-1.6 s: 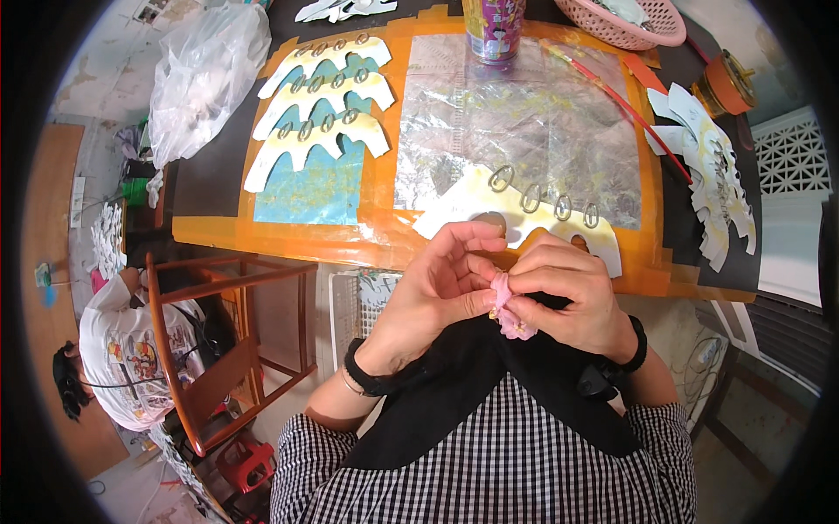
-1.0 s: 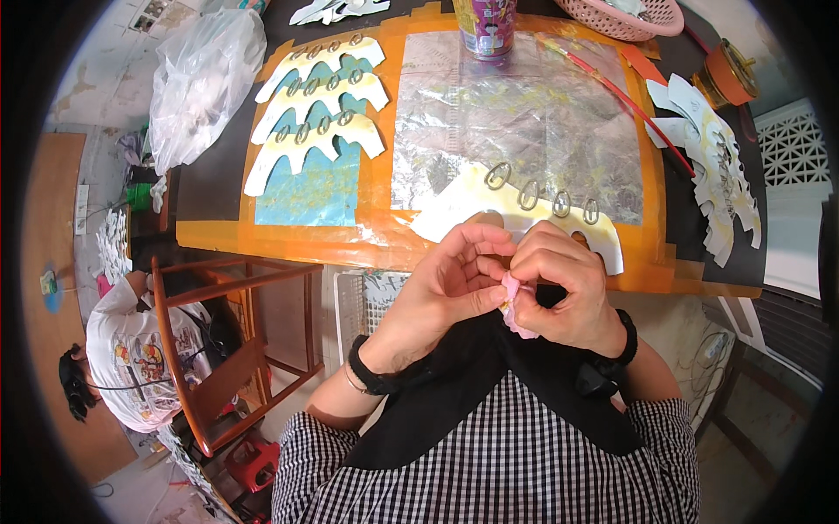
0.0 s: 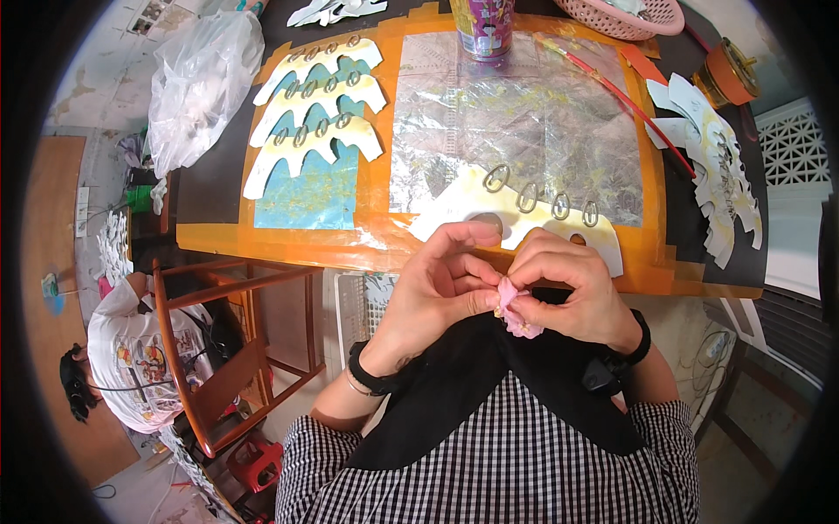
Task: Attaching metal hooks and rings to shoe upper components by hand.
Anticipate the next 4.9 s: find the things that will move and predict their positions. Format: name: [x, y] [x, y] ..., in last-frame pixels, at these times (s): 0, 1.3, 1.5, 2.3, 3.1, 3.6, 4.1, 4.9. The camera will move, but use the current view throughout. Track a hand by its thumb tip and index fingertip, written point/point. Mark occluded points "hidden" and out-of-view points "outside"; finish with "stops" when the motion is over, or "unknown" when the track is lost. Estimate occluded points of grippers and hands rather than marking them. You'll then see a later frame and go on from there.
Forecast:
pink cloth rag: [515, 309] [523, 294] [516, 293] [483, 274] [491, 276] [472, 261] [482, 285] [479, 288]
left hand: [502, 298]/[493, 233] [510, 294]/[505, 260] [501, 280]/[485, 256] [470, 261]/[460, 244] [499, 286]/[474, 221] [490, 269]/[464, 229] [492, 293]/[474, 223] [489, 304]/[482, 259]
right hand: [514, 299]/[513, 290] [525, 272]/[513, 263] [519, 268]/[517, 265] [533, 254]/[533, 248] [515, 273]/[528, 273] [507, 288]/[518, 291] [510, 283]/[519, 287] [499, 298]/[512, 293]

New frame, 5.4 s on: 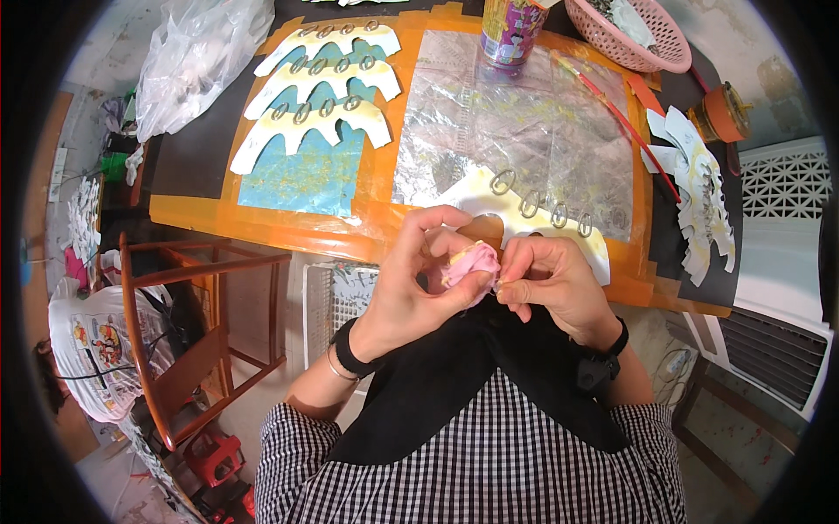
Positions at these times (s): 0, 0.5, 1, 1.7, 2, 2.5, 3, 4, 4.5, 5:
pink cloth rag: [469, 266] [471, 287] [470, 288] [466, 271] [471, 283] [556, 334] [773, 354] [756, 259] [734, 254] [731, 260]
left hand: [481, 279]/[463, 217] [481, 298]/[478, 230] [477, 301]/[483, 259] [476, 279]/[461, 220] [470, 293]/[468, 242] [559, 330]/[591, 298] [514, 284]/[521, 256] [454, 229]/[454, 208] [463, 226]/[465, 213] [456, 214]/[449, 186]

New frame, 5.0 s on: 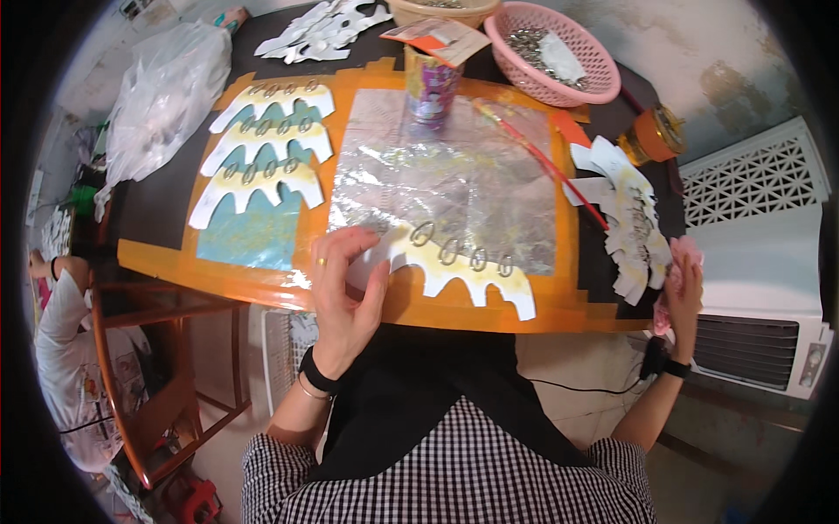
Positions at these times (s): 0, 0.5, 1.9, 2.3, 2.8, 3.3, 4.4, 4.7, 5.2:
white shoe upper piece with metal rings: [443, 265] [437, 258] [386, 265] [387, 264] [382, 265] [355, 268] [314, 267] [306, 271] [308, 276]
left hand: [383, 265]/[374, 241] [381, 261]/[371, 236] [340, 273]/[331, 247] [345, 269]/[333, 240] [348, 270]/[313, 226] [319, 270]/[274, 229] [261, 267]/[247, 231] [256, 280]/[244, 236] [255, 280]/[250, 256]
right hand: [673, 282]/[687, 258] [604, 274]/[607, 296] [365, 255]/[355, 243] [367, 249]/[350, 237] [362, 254]/[339, 240] [339, 257]/[326, 245] [286, 263]/[271, 256] [276, 263]/[261, 257] [274, 274]/[256, 269]

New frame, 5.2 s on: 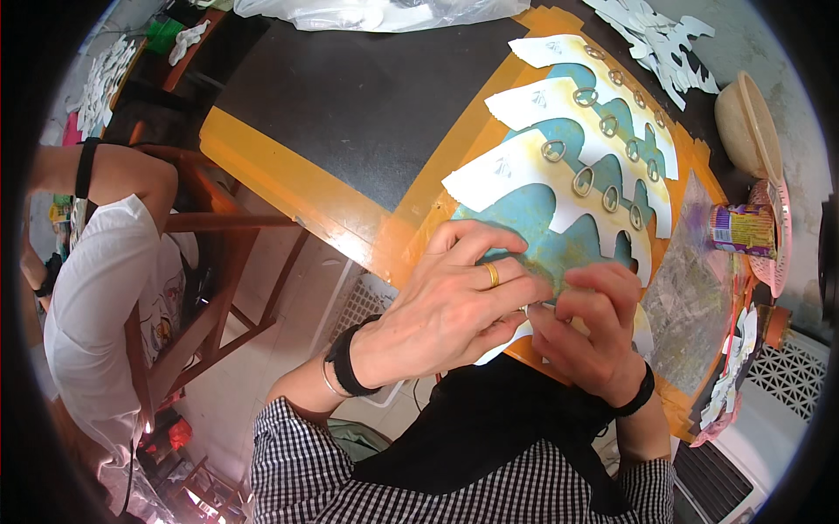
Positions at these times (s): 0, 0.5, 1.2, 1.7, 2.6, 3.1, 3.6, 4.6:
left hand: [517, 320]/[537, 296] [519, 322]/[519, 311] [521, 318]/[516, 307] [519, 317]/[521, 306] [524, 314]/[517, 306] [520, 312]/[509, 306] [520, 314]/[511, 306] [509, 316]/[514, 312]
right hand: [544, 324]/[541, 320] [551, 323]/[549, 315] [549, 305]/[554, 303] [550, 331]/[550, 328] [551, 318]/[552, 310] [544, 319]/[552, 316] [554, 338]/[564, 335] [552, 328]/[558, 329]

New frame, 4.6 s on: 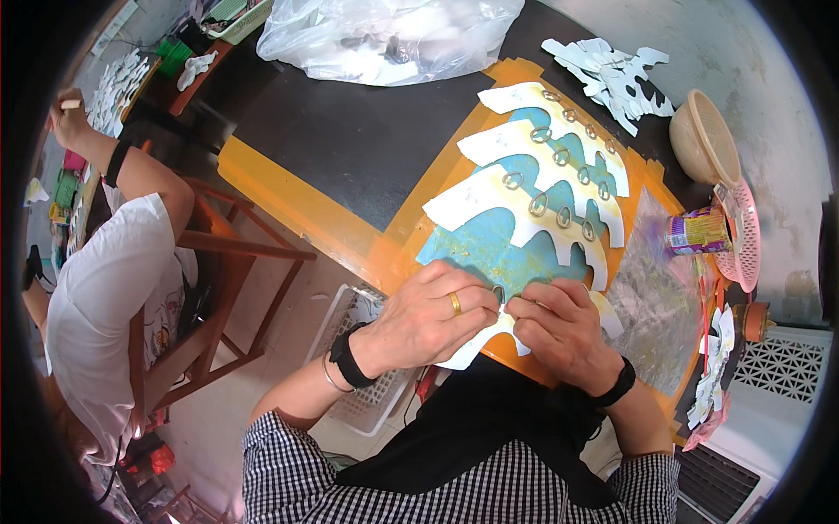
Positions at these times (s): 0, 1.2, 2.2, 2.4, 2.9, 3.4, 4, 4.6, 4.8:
left hand: [481, 322]/[485, 317] [477, 315]/[469, 302] [476, 305]/[494, 296] [463, 321]/[486, 306] [454, 318]/[469, 305] [476, 306]/[462, 301] [469, 313]/[460, 304] stops
right hand: [521, 333]/[525, 331] [523, 334]/[504, 309] [524, 349]/[504, 317] [524, 349]/[504, 317] [520, 349]/[501, 316] stops

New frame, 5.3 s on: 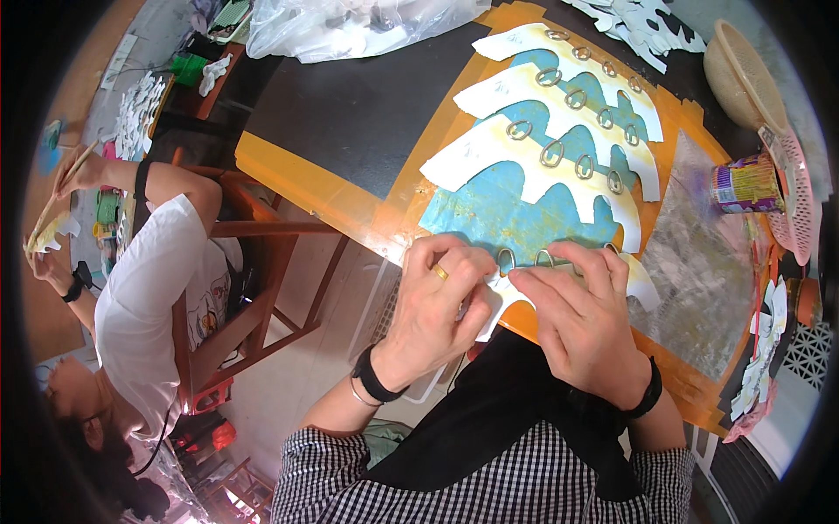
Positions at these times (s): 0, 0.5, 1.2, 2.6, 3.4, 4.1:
left hand: [478, 290]/[487, 273] [495, 283]/[493, 274] [498, 281]/[492, 267] [490, 289]/[486, 279] [490, 326]/[479, 294] [500, 334]/[506, 302]
right hand: [547, 313]/[526, 280] [531, 294]/[528, 279] [517, 278]/[521, 272] [525, 299]/[526, 291] [533, 325]/[528, 300] [537, 326]/[530, 301]

